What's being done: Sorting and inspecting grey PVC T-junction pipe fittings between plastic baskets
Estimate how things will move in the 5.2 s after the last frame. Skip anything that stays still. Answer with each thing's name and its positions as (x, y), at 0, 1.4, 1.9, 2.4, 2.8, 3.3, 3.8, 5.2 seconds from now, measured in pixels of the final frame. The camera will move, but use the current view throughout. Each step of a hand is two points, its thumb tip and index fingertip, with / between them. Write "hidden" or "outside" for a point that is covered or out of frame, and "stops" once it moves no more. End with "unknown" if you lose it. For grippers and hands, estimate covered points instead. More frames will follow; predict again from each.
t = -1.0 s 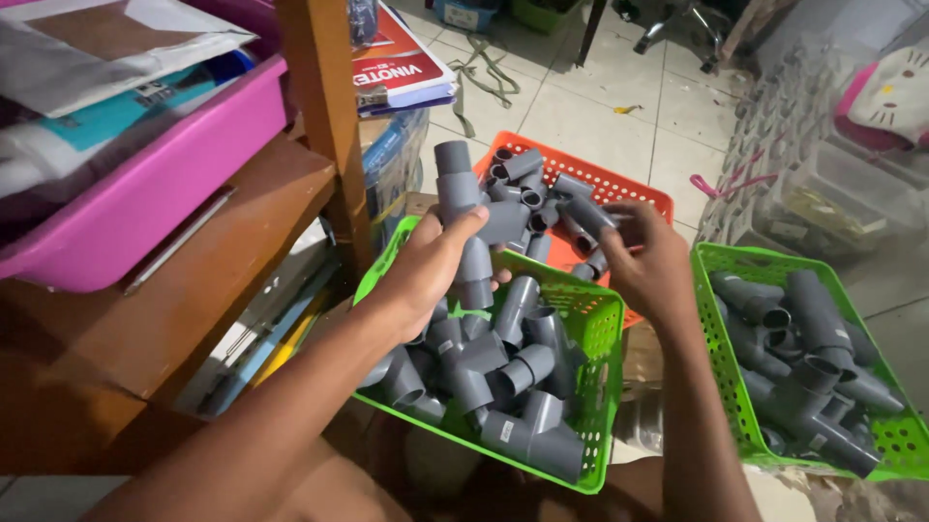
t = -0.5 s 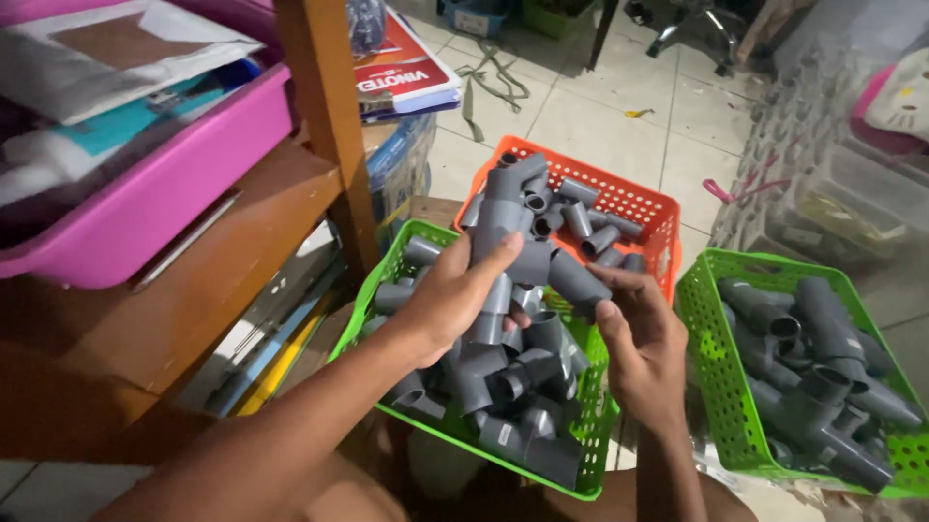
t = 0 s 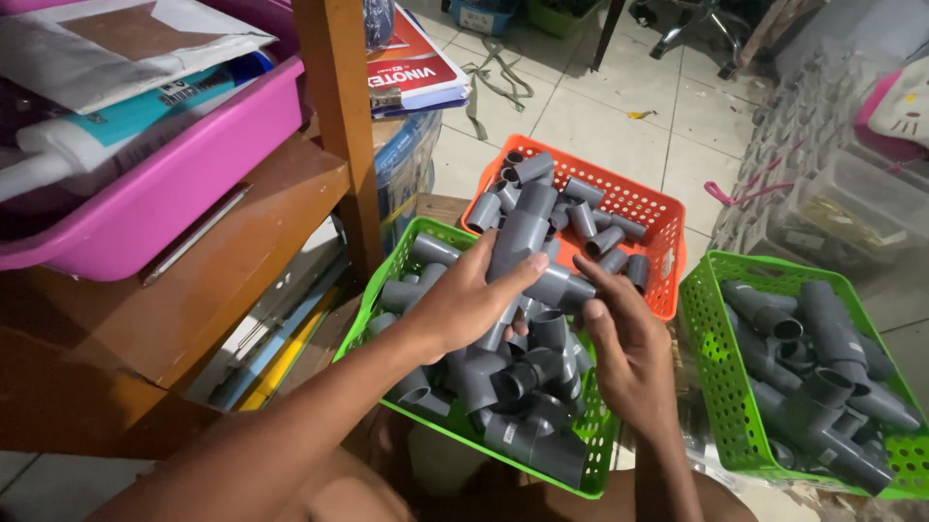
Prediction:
grey PVC T-fitting: (520, 264) (763, 350) stops
short grey PVC pipe: (576, 294) (830, 352) stops
grey PVC T-fitting: (544, 360) (544, 360) (544, 360) (541, 363) (551, 357) (536, 351) (540, 266) (518, 292)
left hand: (544, 258)/(539, 257) (515, 226)/(539, 223) (510, 249)/(518, 227) (445, 205)/(468, 200) (455, 210)/(475, 205) (520, 281)/(538, 255) (550, 301)/(539, 237) (539, 293)/(536, 274)
right hand: (586, 307)/(578, 262) (834, 333)/(876, 300) (584, 379)/(572, 335) (531, 395)/(516, 350) (543, 375)/(535, 337) (579, 326)/(563, 307) (634, 253)/(604, 242) (637, 256)/(628, 224)

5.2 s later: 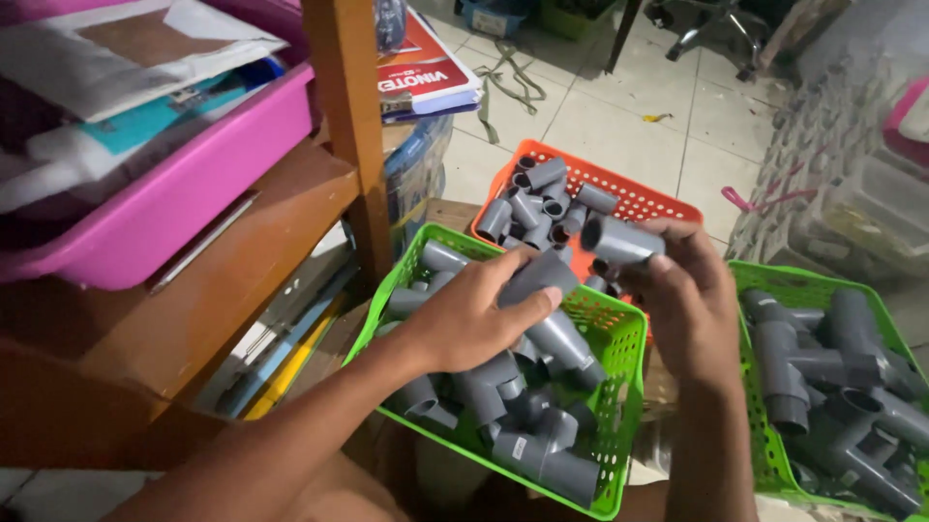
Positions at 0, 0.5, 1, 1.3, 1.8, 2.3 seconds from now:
grey PVC T-fitting: (531, 302) (532, 316) (532, 302) (512, 279) (506, 263) (505, 258)
short grey PVC pipe: (623, 241) (603, 283) (571, 261) (536, 214) (514, 203) (501, 198)
short grey PVC pipe: hidden hidden hidden (607, 264) (618, 252) (617, 288)
left hand: (554, 304)/(550, 283) (553, 320)/(573, 253) (550, 304)/(566, 233) (516, 240)/(526, 198) (504, 222)/(506, 192) (498, 220)/(498, 192)
right hand: (655, 265)/(646, 232) (633, 283)/(610, 258) (648, 253)/(605, 217) (611, 269)/(595, 246) (600, 247)/(609, 230) (614, 300)/(612, 276)

